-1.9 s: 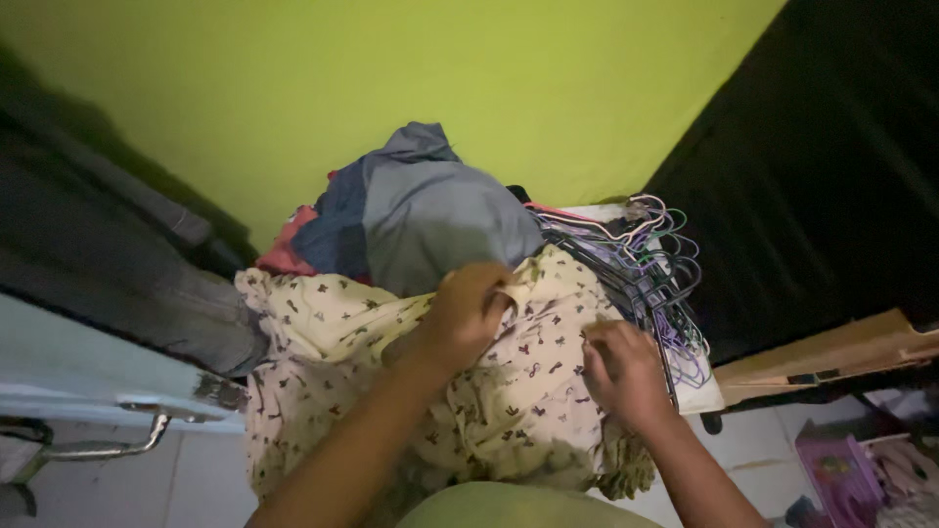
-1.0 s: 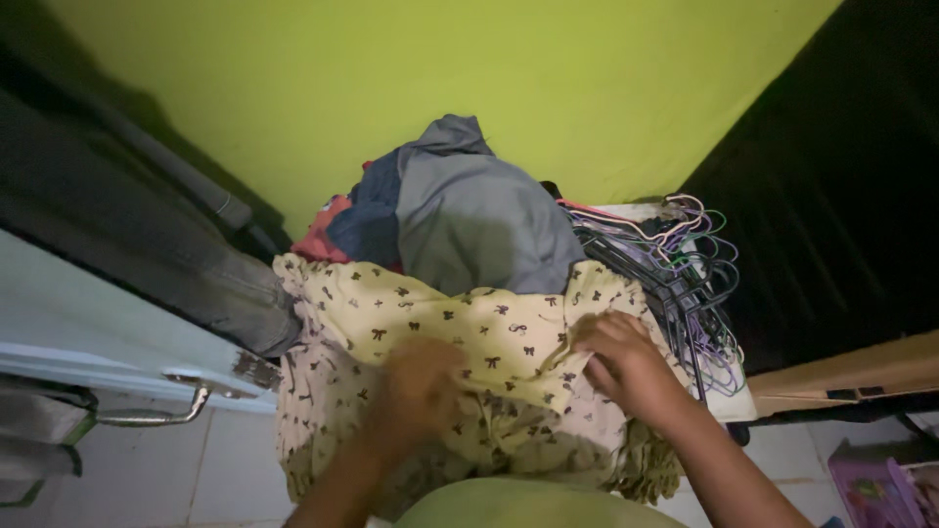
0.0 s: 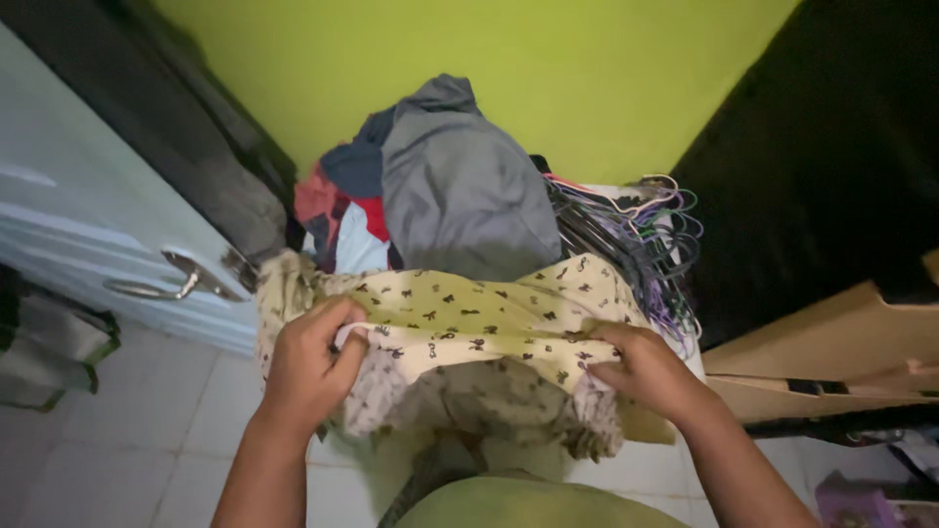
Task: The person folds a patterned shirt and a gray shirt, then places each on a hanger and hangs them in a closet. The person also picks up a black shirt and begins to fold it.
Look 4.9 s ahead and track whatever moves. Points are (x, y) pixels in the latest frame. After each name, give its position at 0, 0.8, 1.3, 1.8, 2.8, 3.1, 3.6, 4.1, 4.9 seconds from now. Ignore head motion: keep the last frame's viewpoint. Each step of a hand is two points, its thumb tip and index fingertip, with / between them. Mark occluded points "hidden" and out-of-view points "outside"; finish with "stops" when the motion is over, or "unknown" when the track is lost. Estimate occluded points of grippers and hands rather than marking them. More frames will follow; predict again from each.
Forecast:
cream bow-patterned shirt: (462, 352) outside (596, 417) (503, 266) (479, 287) (476, 284) (487, 292) (489, 297) (496, 323)
left hand: (359, 331)/(357, 321) (389, 509)/(385, 499) (326, 248)/(327, 232) unknown
right hand: (596, 370)/(584, 336) (731, 424)/(727, 435) (891, 280)/(873, 293) (745, 72)/(753, 67) (606, 266)/(607, 265) (644, 248)/(646, 244) (633, 348)/(633, 332) (691, 371)/(686, 359) (696, 351)/(707, 326)

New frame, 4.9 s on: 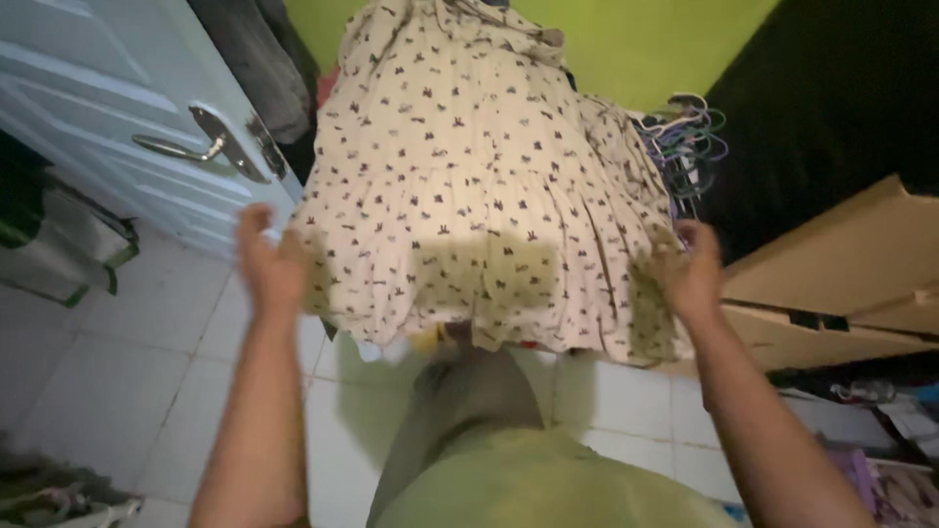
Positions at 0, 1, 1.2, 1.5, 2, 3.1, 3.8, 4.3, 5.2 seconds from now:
cream bow-patterned shirt: (477, 198) (454, 164) (451, 156) (447, 144) (444, 130) (442, 126) (435, 117) (432, 129) (446, 140)
left hand: (293, 232)/(271, 211) (307, 221)/(290, 205) (418, 183)/(416, 159) (414, 117)/(412, 80) (328, 26)/(329, 15) (369, 58)/(375, 24) (429, 148)/(451, 116) (369, 123)/(356, 86) (368, 197)/(361, 170)
right hand: (666, 248)/(680, 224) (465, 140)/(473, 109) (477, 107)/(482, 112) (480, 104)/(484, 109) (476, 97)/(479, 101) (469, 90)/(473, 66) (476, 92)/(482, 67) (480, 90)/(487, 65) (482, 84)/(487, 54)

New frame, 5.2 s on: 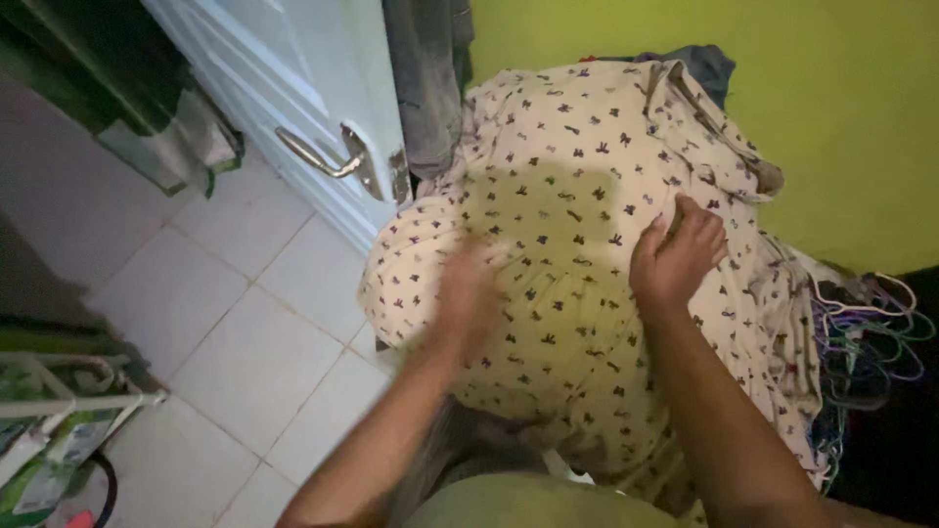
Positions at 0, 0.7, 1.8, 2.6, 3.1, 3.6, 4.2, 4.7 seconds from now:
cream bow-patterned shirt: (587, 264) (587, 268) (595, 270) (603, 254) (596, 256) (601, 256) (606, 279) (610, 283)
left hand: (477, 282)/(483, 246) (371, 325)/(341, 298) (478, 281)/(468, 230) (539, 203)/(546, 155) (588, 180)/(618, 141) (653, 231)/(684, 178) (684, 207)/(709, 162) (674, 210)/(713, 191)
right hand: (658, 225)/(680, 197) (662, 229)/(684, 203) (666, 239)/(690, 216) (659, 241)/(681, 217) (642, 238)/(667, 219) (675, 236)/(684, 222) (771, 288)/(803, 276) (904, 315)/(919, 319)

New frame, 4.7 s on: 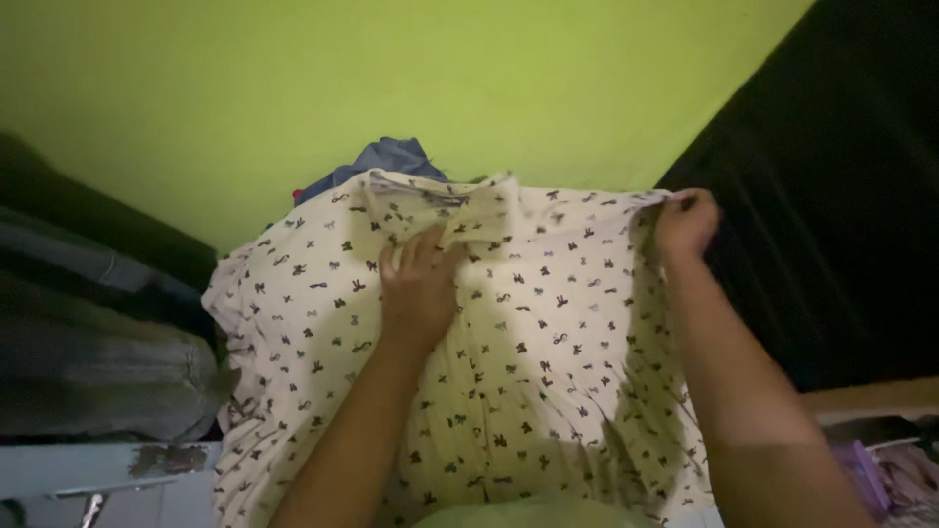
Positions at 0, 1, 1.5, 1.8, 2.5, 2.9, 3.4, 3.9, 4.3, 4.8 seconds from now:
cream bow-patterned shirt: (462, 352) (469, 359) (451, 360) (459, 354) (458, 334) (449, 332) (462, 341) (464, 340) (455, 339) (456, 348)
left hand: (449, 278)/(462, 245) (450, 278)/(457, 232) (446, 282)/(448, 231) (441, 274)/(448, 231) (446, 265)/(454, 220) (450, 265)/(456, 219) (450, 265)/(457, 219) (449, 272)/(456, 225) stops
right hand: (669, 201)/(679, 196) (543, 275)/(535, 245) (541, 339)/(551, 301) (497, 398)/(514, 357) (612, 456)/(642, 440) outside/(584, 496) (477, 449)/(506, 400) outside (447, 457)/(457, 398) (591, 436)/(610, 397)

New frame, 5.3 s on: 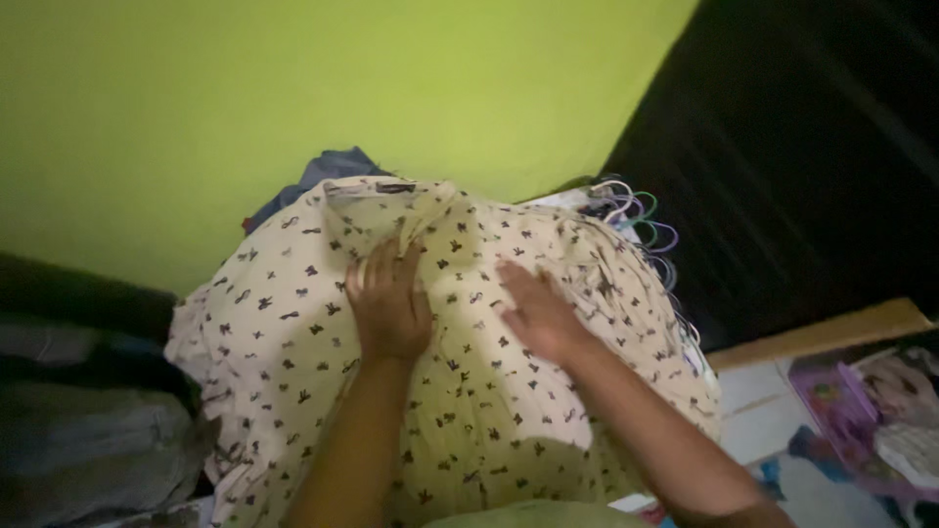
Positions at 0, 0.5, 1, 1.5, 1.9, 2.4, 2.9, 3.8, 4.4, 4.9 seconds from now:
cream bow-patterned shirt: (448, 352) (447, 349) (440, 347) (427, 357) (435, 366) (437, 364) (447, 359) (414, 353) (417, 347) (405, 340)
black plastic hanger: hidden hidden hidden (616, 303) (628, 293) (634, 299) (709, 265) (500, 178) (449, 164) (438, 195)
left hand: (415, 287)/(414, 240) (413, 289)/(414, 246) (411, 286)/(411, 243) (411, 286)/(410, 241) (415, 287)/(415, 244) (418, 288)/(416, 242) (417, 290)/(415, 243) (427, 289)/(396, 248) (340, 223)/(297, 212) (367, 182)/(362, 169)
right hand: (503, 309)/(506, 267) (447, 278)/(440, 227) (600, 238)/(617, 220) (562, 329)/(553, 340) (622, 320)/(627, 309) (630, 331)/(645, 331) (722, 288)/(728, 292) (511, 148)/(530, 166) (450, 137)/(468, 144) (437, 194)/(443, 205)

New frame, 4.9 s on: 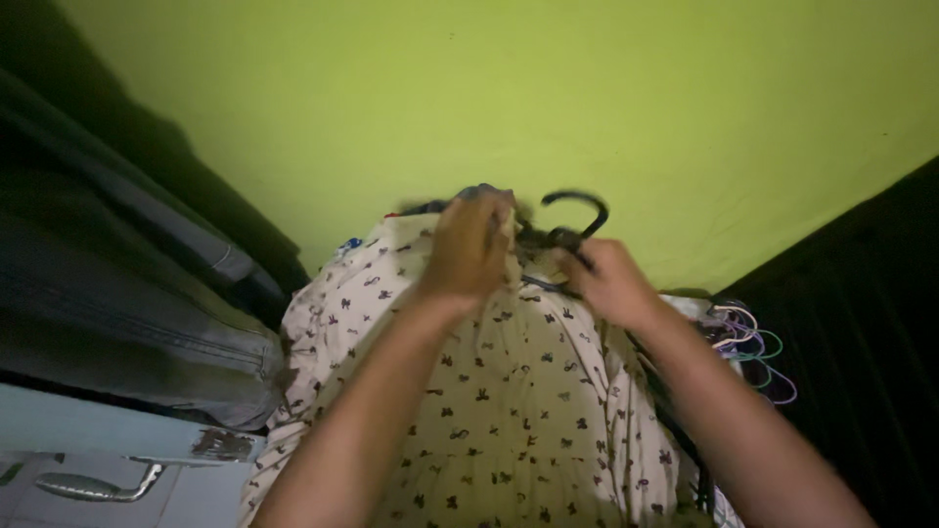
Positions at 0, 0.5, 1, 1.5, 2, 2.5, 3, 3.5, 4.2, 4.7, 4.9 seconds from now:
cream bow-patterned shirt: (477, 389) (471, 394) (472, 396) (471, 393) (470, 389) (473, 395) (469, 394) (474, 393) (474, 406) (479, 430) (483, 457)
black plastic hanger: (558, 261) (531, 275) (517, 299) (516, 292) (478, 248) (492, 268) (491, 279) (482, 254) (488, 270) (491, 296) (497, 317)
left hand: (500, 228)/(501, 216) (518, 298)/(512, 268) (529, 311)/(492, 301) (510, 289)/(477, 273) (459, 239)/(448, 234) (463, 260)/(458, 252) (482, 288)/(462, 273) (463, 251)/(457, 238) (499, 271)/(482, 262) (491, 290)/(467, 285) (492, 308)/(472, 302)
right hand: (556, 259)/(555, 269) (526, 297)/(520, 262) (579, 270)/(556, 252) (562, 296)/(545, 259) (604, 313)/(577, 285) (624, 335)/(623, 316) (686, 299)/(657, 309) (668, 330)/(673, 303) (617, 319)/(635, 264) (638, 326)/(636, 320) (613, 385)/(610, 371)

